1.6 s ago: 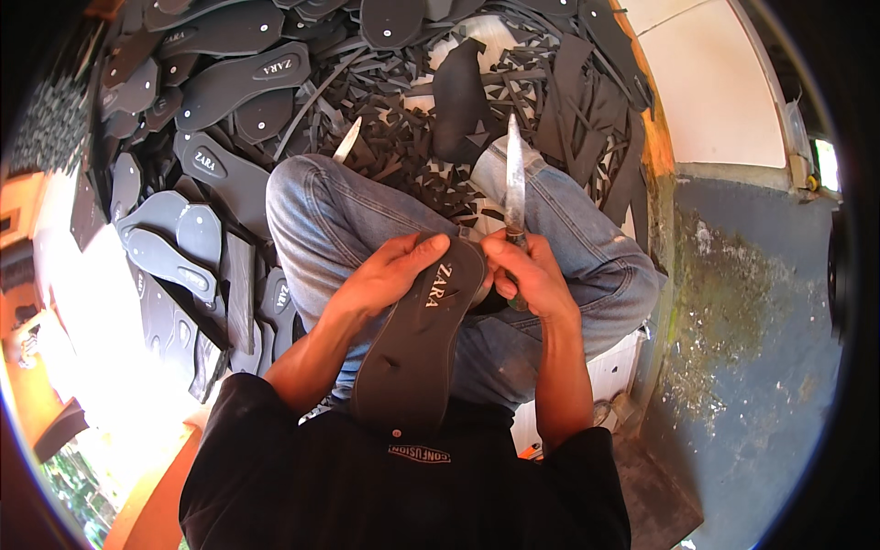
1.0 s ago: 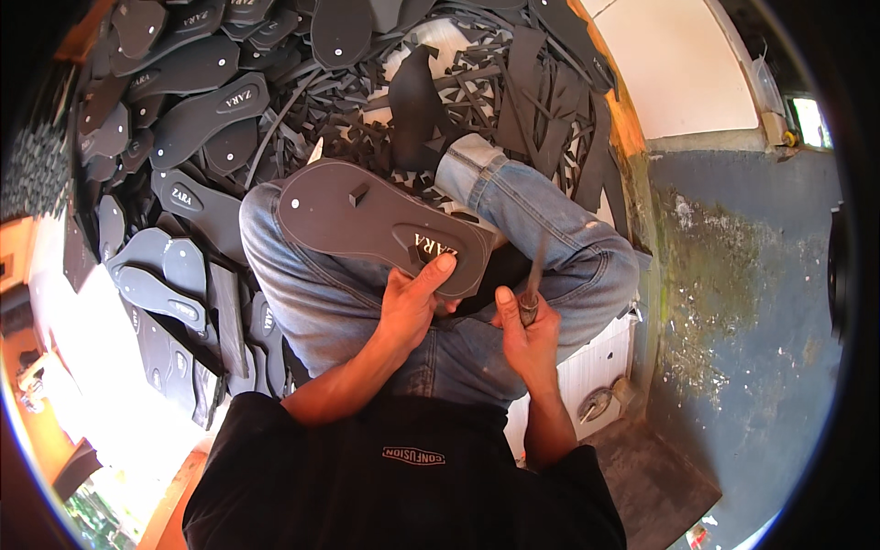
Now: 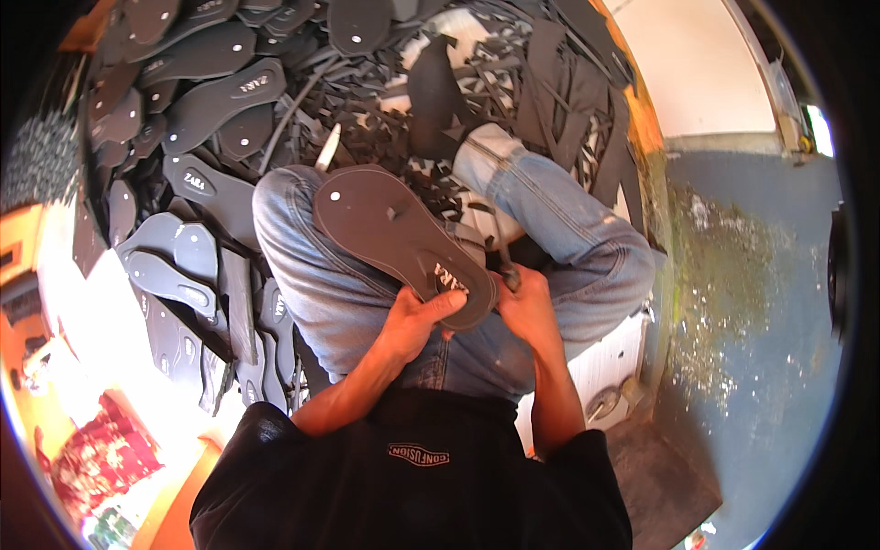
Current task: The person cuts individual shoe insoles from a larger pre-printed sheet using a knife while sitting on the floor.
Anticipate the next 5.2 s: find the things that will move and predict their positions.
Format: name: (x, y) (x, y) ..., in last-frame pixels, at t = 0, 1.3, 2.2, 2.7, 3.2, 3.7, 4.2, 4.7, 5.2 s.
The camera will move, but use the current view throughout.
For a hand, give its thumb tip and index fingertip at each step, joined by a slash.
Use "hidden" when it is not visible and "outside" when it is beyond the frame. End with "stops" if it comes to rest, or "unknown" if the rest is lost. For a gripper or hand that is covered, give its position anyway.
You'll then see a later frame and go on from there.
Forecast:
short steel cutting knife: (502, 247) (568, 243) (424, 227) (429, 213) (423, 240) (420, 213) (430, 198) (436, 205) (417, 217)
long black-handled knife: (327, 153) (327, 153) (243, 198) (365, 238) (391, 235) (378, 215) (360, 203) (342, 210) (332, 212)
left hand: (459, 292)/(464, 290) (300, 257)/(284, 243) (264, 234)/(284, 244) (351, 245)/(363, 266) (363, 262)/(377, 276) (355, 255)/(366, 261) (334, 239)/(347, 242) (322, 251)/(330, 249) (318, 260)/(318, 246)
right hand: (494, 274)/(500, 284) (530, 254)/(529, 268) (439, 265)/(431, 263) (437, 230)/(440, 226) (443, 251)/(447, 253) (439, 234)/(441, 236) (449, 225)/(451, 230) (455, 229)/(457, 234) (421, 243)/(422, 251)

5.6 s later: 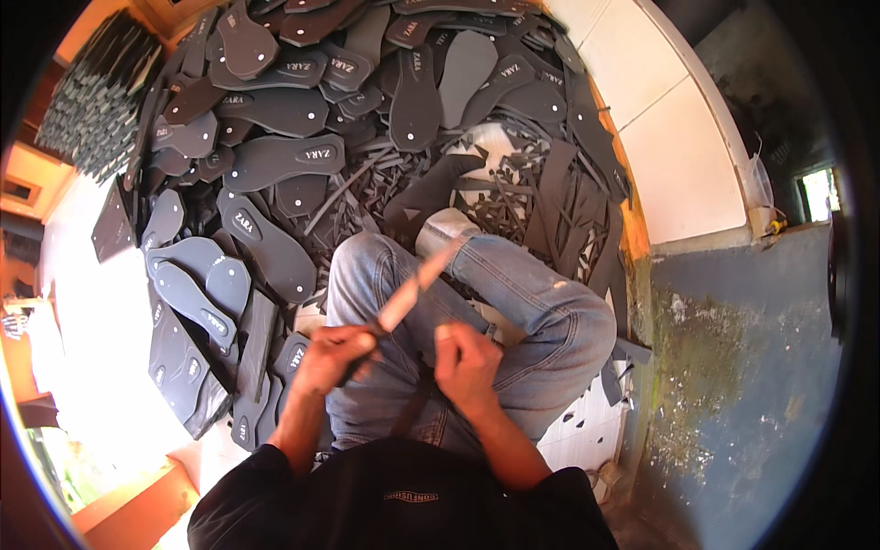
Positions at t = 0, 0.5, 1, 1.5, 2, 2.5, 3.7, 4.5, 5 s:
short steel cutting knife: (432, 307) (499, 274) (505, 262) (501, 260) (515, 263) (505, 265) (517, 273) (441, 277) (581, 286)
long black-handled knife: (396, 307) (321, 269) (321, 269) (321, 269) (321, 269) (321, 269) (321, 269) hidden hidden
large black printed insole sheet: (179, 371) (179, 371) (179, 371) (179, 371) (179, 371) (179, 371) (158, 328) (270, 286) (331, 266)
left hand: (368, 337)/(378, 332) (300, 286)/(292, 279) (420, 211)/(421, 198) (418, 214)/(417, 202) (269, 268)/(271, 255) (188, 411)/(181, 429) (166, 402)/(169, 392) (224, 376)/(242, 364) (197, 391)/(205, 366)
right hand: (444, 329)/(448, 329) (507, 295)/(492, 303) (505, 284)/(495, 296) (503, 283)/(493, 294) (516, 287)/(508, 298) (508, 286)/(500, 293) (500, 299)/(503, 293) (411, 310)/(413, 303) (522, 326)/(531, 314)

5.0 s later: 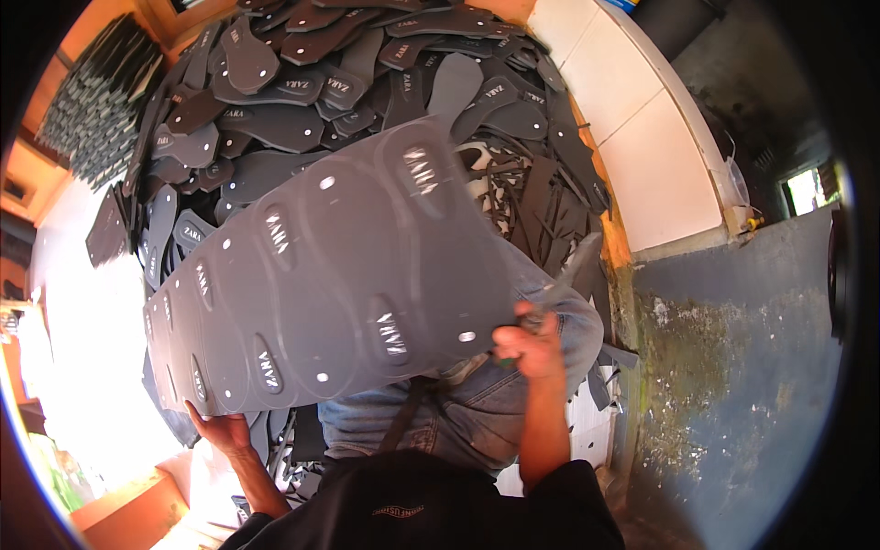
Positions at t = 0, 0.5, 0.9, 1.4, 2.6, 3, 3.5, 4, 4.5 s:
short steel cutting knife: (560, 287) (660, 299) (534, 305) (474, 363) hidden hidden hidden hidden (384, 200)
large black printed insole sheet: (323, 275) (402, 223) (420, 240) (435, 268) (427, 273) (430, 275) (430, 273) (425, 270) (502, 247)
left hand: (189, 398)/(197, 375) (392, 293)/(404, 287) (383, 295)/(403, 313) (440, 307)/(445, 319) (438, 315)/(439, 324) (445, 314)/(447, 323) (442, 313)/(444, 323) (433, 312)/(434, 325) (306, 391)/(325, 413)
right hand: (505, 328)/(513, 316) (630, 305)/(625, 303) (504, 341)/(499, 339) (461, 385)/(466, 379) (431, 347)/(434, 347) (442, 312)/(434, 317) (448, 281)/(441, 285) (459, 253)/(456, 258) (385, 230)/(390, 233)

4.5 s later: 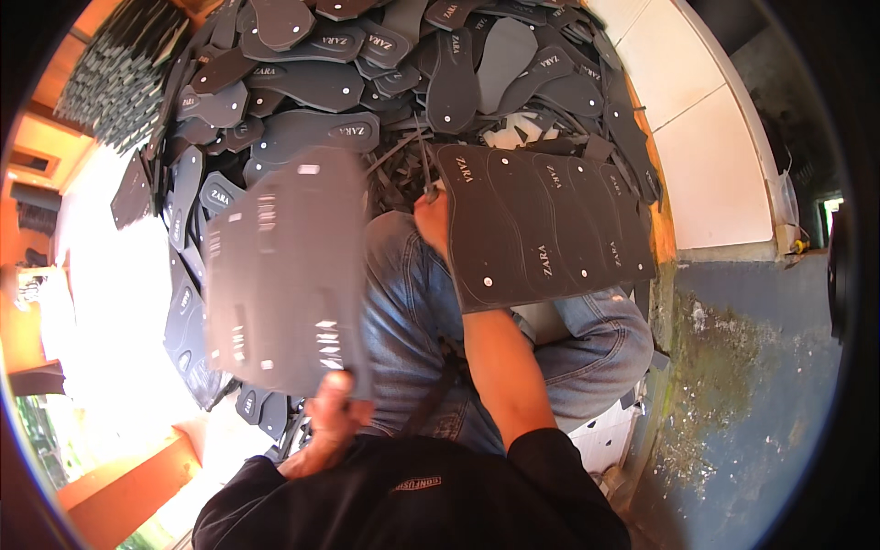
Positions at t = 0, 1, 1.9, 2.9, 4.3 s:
short steel cutting knife: (425, 168) (531, 380) (510, 410) (499, 396) hidden
large black printed insole sheet: (547, 227) (547, 256) (531, 295) (517, 292) (510, 293)
half sheet of printed insoles: (289, 272) (227, 341) stops
left hand: (330, 373)/(348, 396) (490, 310)/(490, 318) (475, 357)/(479, 366) (466, 362)/(474, 376) (460, 365)/(471, 380)
right hand: (424, 199)/(429, 202) (509, 405)/(511, 402) (500, 432)/(497, 428) (488, 392)/(488, 393) (498, 340)/(506, 314)

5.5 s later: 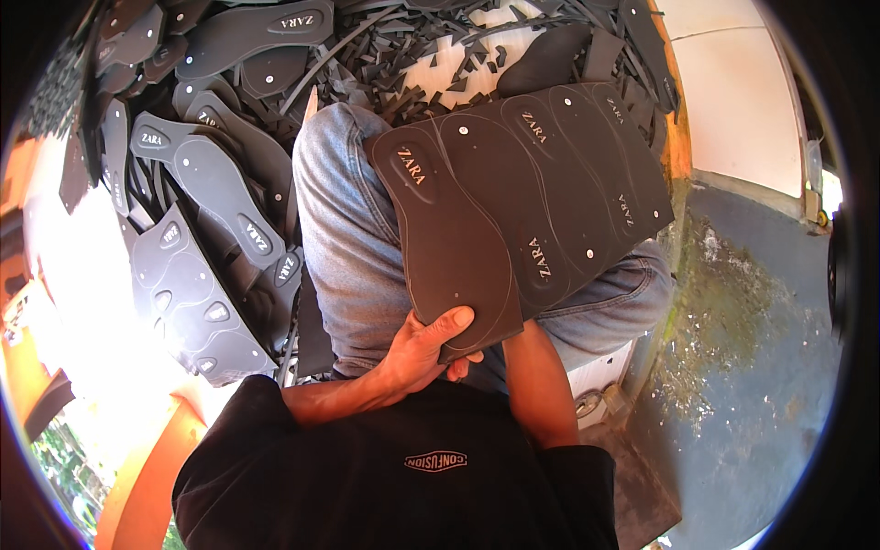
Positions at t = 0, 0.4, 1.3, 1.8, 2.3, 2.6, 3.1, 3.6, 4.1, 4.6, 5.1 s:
short steel cutting knife: hidden (412, 78) (560, 280) (521, 300) (585, 194) (686, 236) (592, 273) (556, 253) (600, 249) (561, 238) (569, 208)
large black printed insole sheet: (523, 206) (570, 152) stops
black ZARA insole: hidden (436, 254) (385, 276) (456, 325) (467, 329) (512, 184) (516, 168) (482, 196) (488, 199) (507, 138) (497, 153)
left hand: (461, 305)/(476, 318) (426, 340)/(437, 341) (362, 177)/(364, 159) (484, 240)/(482, 241) (508, 258)/(503, 256) (497, 208)/(504, 221) (559, 198)/(559, 216) (525, 240)/(522, 243) (532, 236)/(529, 241) (562, 154)/(553, 165) (546, 191)/(542, 194)
right hand: (485, 227)/(483, 208) (463, 122)/(452, 122) (525, 302)/(521, 314) (512, 307)/(526, 325) (536, 236)/(532, 251) (625, 221)/(612, 245) (579, 269)/(580, 299) (552, 270)/(556, 285) (569, 255)/(560, 276) (549, 248)/(550, 271) (555, 220)/(555, 237)

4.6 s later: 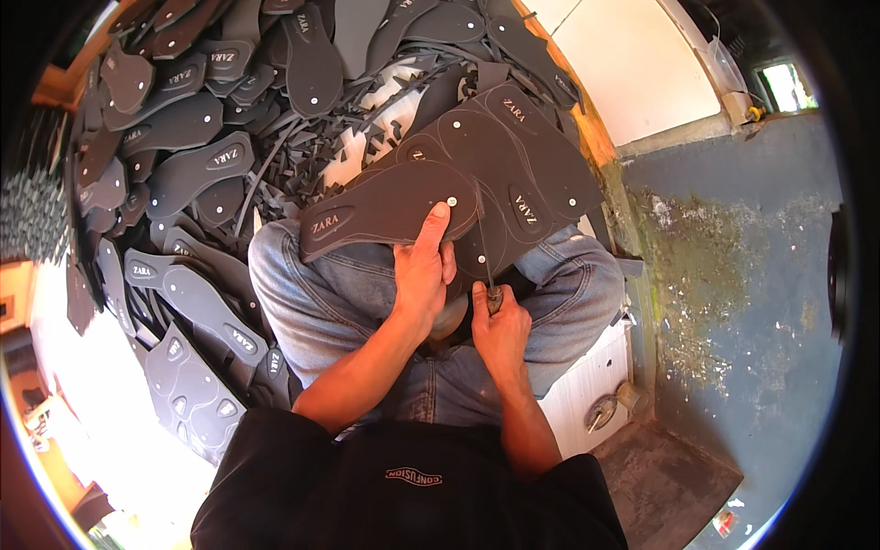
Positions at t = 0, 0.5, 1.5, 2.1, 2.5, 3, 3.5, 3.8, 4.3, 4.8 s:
short steel cutting knife: (488, 272) (483, 244) (465, 328) (471, 259) (541, 243) (498, 349) (481, 351) (465, 310) (495, 290) (517, 295)
large black printed insole sheet: (498, 172) (498, 172) (498, 172) (498, 172) (498, 172) (498, 172) (498, 172) (498, 172) (498, 172) (473, 192)
black ZARA insole: (392, 210) (390, 225) (382, 375) (398, 384) (373, 231) (397, 291) (381, 301) (381, 303) hidden hidden
left hand: (441, 204)/(443, 215) (441, 241)/(444, 244) (379, 288)/(395, 293) (423, 307)/(432, 312) (437, 291)/(440, 269) (436, 316)/(446, 316) (429, 341)/(433, 336) (430, 354)/(432, 345) (165, 46)/(183, 43) (423, 275)/(422, 274)
right hand: (478, 285)/(490, 305) (473, 259)/(481, 273) (449, 342)/(471, 357) (449, 301)/(455, 311) (477, 274)/(475, 288) (487, 358)/(502, 378) (476, 364)/(488, 374) (457, 331)/(466, 337) (476, 316)/(490, 333) (490, 318)/(498, 336)

